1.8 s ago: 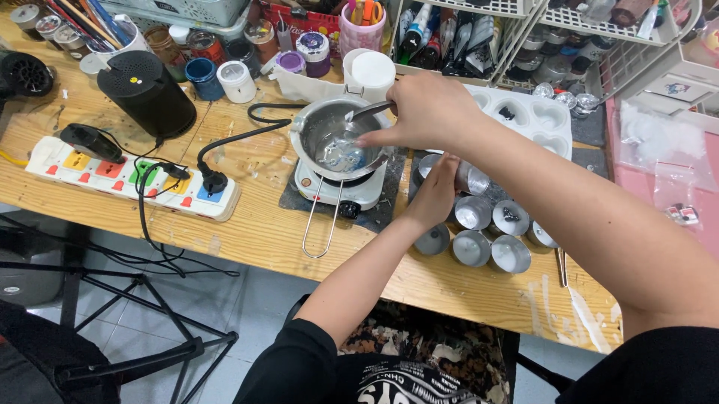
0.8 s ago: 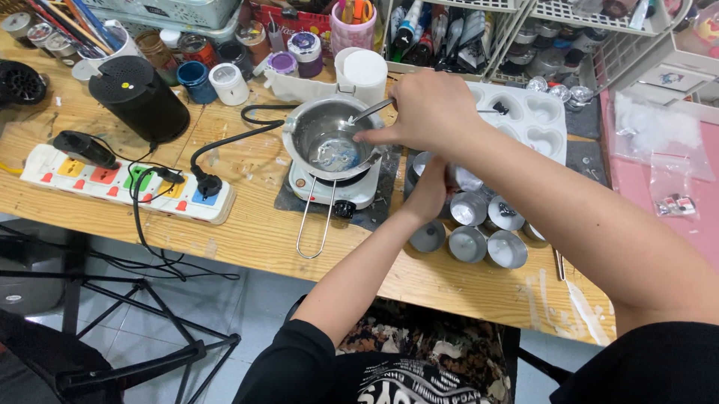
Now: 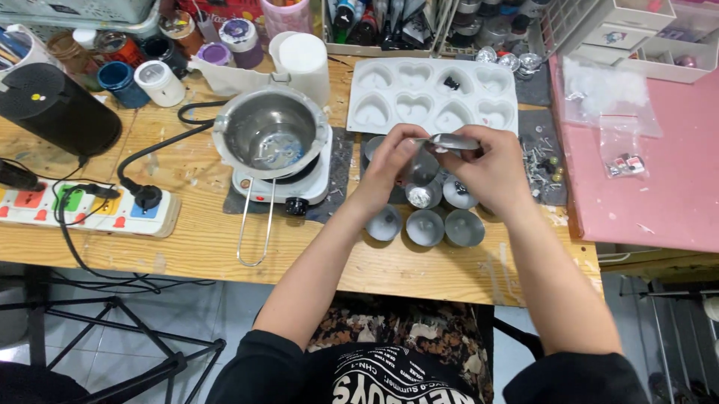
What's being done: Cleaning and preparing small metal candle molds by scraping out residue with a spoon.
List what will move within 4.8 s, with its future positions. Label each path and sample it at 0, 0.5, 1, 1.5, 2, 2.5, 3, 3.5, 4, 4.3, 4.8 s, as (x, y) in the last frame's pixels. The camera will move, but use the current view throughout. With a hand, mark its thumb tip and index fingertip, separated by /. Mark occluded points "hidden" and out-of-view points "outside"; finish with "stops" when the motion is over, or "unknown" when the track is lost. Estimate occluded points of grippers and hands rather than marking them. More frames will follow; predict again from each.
metal spoon: (455, 143) (495, 147) (501, 147) (577, 138) (573, 183) (551, 224) (576, 230) stops
small round metal candle cup: (420, 166) (426, 159) (429, 156) stops
white silicone heart mold tray: (434, 99) (434, 99) (434, 99) (434, 99) (434, 99) (439, 93) (446, 102) stops
left hand: (411, 143)/(423, 139) (440, 167)/(437, 141) (425, 164)/(426, 154) (425, 165)/(427, 157) (414, 121)/(400, 108) (380, 113)/(359, 94) (424, 129)/(417, 111) (493, 123)/(508, 96) (503, 126)/(514, 92) (503, 129)/(513, 99) (486, 130)/(498, 110)
right hand: (438, 157)/(448, 153) (473, 156)/(480, 150) (485, 156)/(492, 150) (552, 133)/(556, 135) (545, 179)/(569, 191) (525, 215)/(557, 227) (527, 120)/(534, 123) (517, 123)/(521, 124) (522, 117)/(528, 117) (523, 118)/(528, 117) (515, 124)/(525, 123)

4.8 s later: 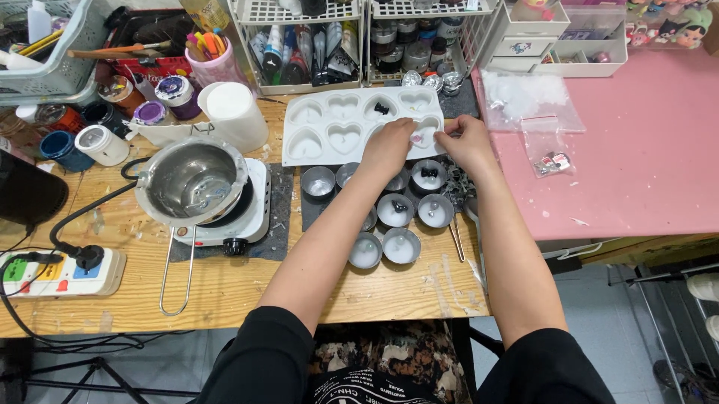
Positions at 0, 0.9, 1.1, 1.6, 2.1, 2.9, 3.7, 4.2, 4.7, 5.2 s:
left hand: (407, 145)/(414, 125) (409, 150)/(412, 136) (412, 152)/(412, 137) (414, 147)/(410, 132) (309, 140)/(291, 136) (294, 127)/(294, 121) (298, 130)/(300, 122) stops
right hand: (436, 134)/(445, 132) (428, 111)/(441, 103) (432, 129)/(441, 107) (438, 129)/(441, 108) (405, 118)/(416, 99) (324, 153)/(325, 122) (326, 155)/(330, 115) stops

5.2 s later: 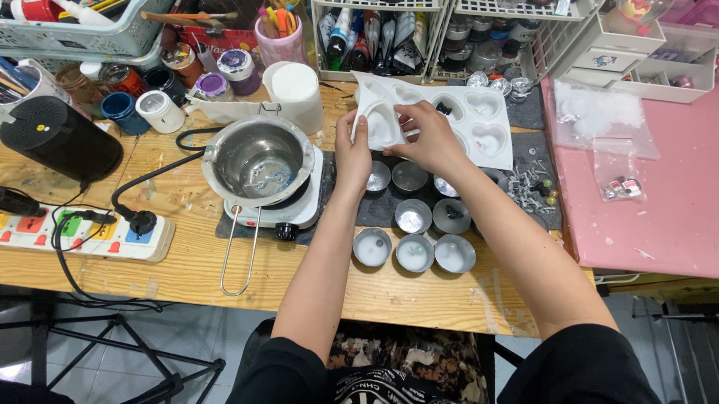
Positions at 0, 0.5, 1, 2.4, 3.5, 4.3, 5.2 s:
metal spoon: hidden hidden hidden (535, 227) (543, 232) (560, 225) (470, 175)
small round metal candle cup: (372, 247) (372, 247) (372, 247) (372, 238) (373, 238) (379, 243) (418, 167)
left hand: (361, 117)/(364, 110) (359, 122)/(354, 111) (357, 135)/(350, 114) (386, 255)/(363, 217) (391, 256)/(363, 220) (400, 257)/(379, 221) (395, 150)/(416, 137)
right hand: (387, 155)/(393, 109) (385, 157)/(387, 135) (387, 157)/(386, 149) (535, 230)/(539, 228) (536, 240)/(556, 231) (552, 232)/(566, 223) (470, 172)/(463, 173)

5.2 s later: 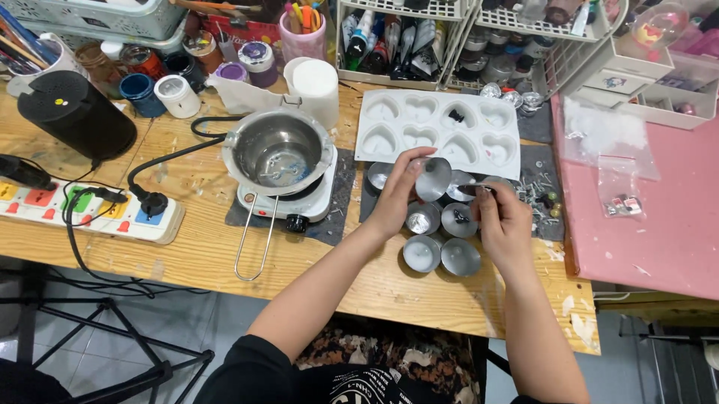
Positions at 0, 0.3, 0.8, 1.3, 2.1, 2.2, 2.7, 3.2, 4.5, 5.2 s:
metal spoon: (481, 191) (467, 184) (423, 183) (415, 182) (416, 185) (416, 185) (445, 210) (422, 184) (341, 135) (432, 154)
small round metal candle cup: (431, 178) (417, 175) (412, 172) (404, 178) (412, 190) (413, 191) (412, 183) (415, 185) (412, 188) (408, 168)
left hand: (412, 161)/(432, 150) (396, 153)/(423, 153) (385, 150)/(411, 154) (381, 159)/(411, 161) (397, 161)/(421, 175) (398, 166)/(417, 177) (391, 162)/(419, 169) (395, 162)/(423, 175) (386, 156)/(401, 181) (383, 155)/(405, 163)
right hand: (483, 188)/(475, 188) (472, 185)/(467, 184) (429, 185)/(444, 189) (434, 200)/(434, 195) (432, 210)/(432, 201) (433, 211)/(432, 203) (420, 194)/(430, 201) (437, 210)/(433, 209) (328, 141)/(365, 146) (397, 193)/(426, 160)

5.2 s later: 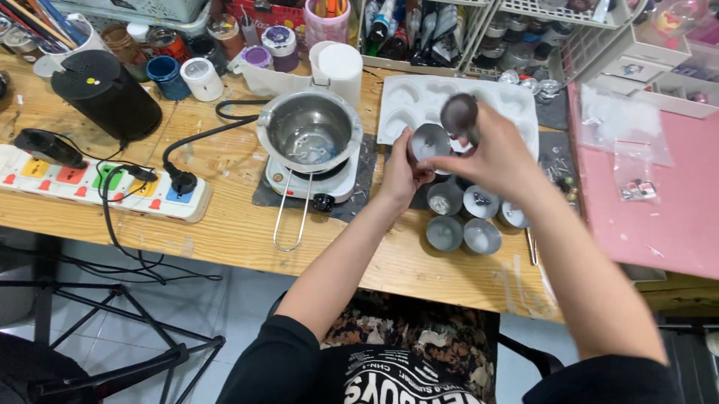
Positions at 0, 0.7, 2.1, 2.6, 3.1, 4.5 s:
metal spoon: (462, 126) (499, 182) (493, 185) (492, 186) (500, 186) (468, 159)
small round metal candle cup: (429, 146) (461, 167) (459, 172) (458, 173) (468, 167) (454, 155)
left hand: (405, 132)/(426, 141) (347, 225)/(323, 214) (330, 215)/(313, 219) (332, 217)/(311, 215) (460, 159)/(454, 140) (427, 136)/(452, 134)
right hand: (426, 165)/(455, 133) (446, 188)/(486, 187) (442, 193)/(470, 159) (441, 195)/(468, 159) (455, 191)/(482, 154) (493, 176)/(491, 169)

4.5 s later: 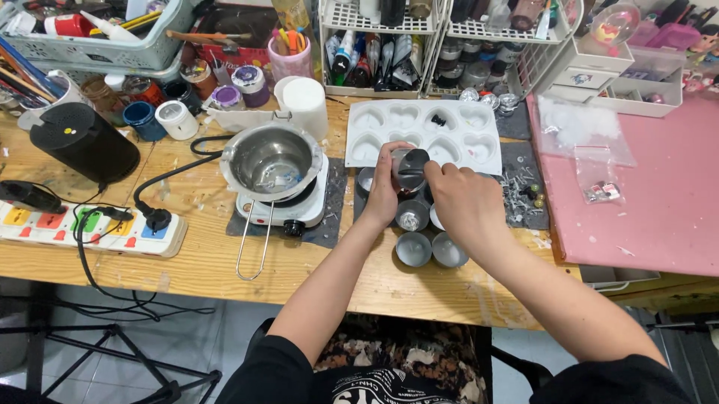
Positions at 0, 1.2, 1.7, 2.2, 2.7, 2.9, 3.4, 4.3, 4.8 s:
metal spoon: (418, 171) (430, 184) (466, 175) (471, 158) (459, 156) (443, 180) (418, 177) (418, 176) (427, 177)
left hand: (382, 153)/(406, 149) (395, 155)/(419, 154) (391, 155)/(416, 156) (383, 151)/(403, 148) (393, 163)/(414, 161) (389, 159)/(414, 158) (385, 164)/(408, 158) (393, 159)/(414, 166) (401, 155)/(420, 162)
right hand: (442, 185)/(439, 178) (432, 181)/(427, 163) (440, 171)/(439, 175) (441, 166)/(446, 163) (462, 163)/(469, 157) (456, 182)/(455, 174) (443, 192)/(436, 177) (432, 192)/(427, 187) (426, 180)/(428, 184)

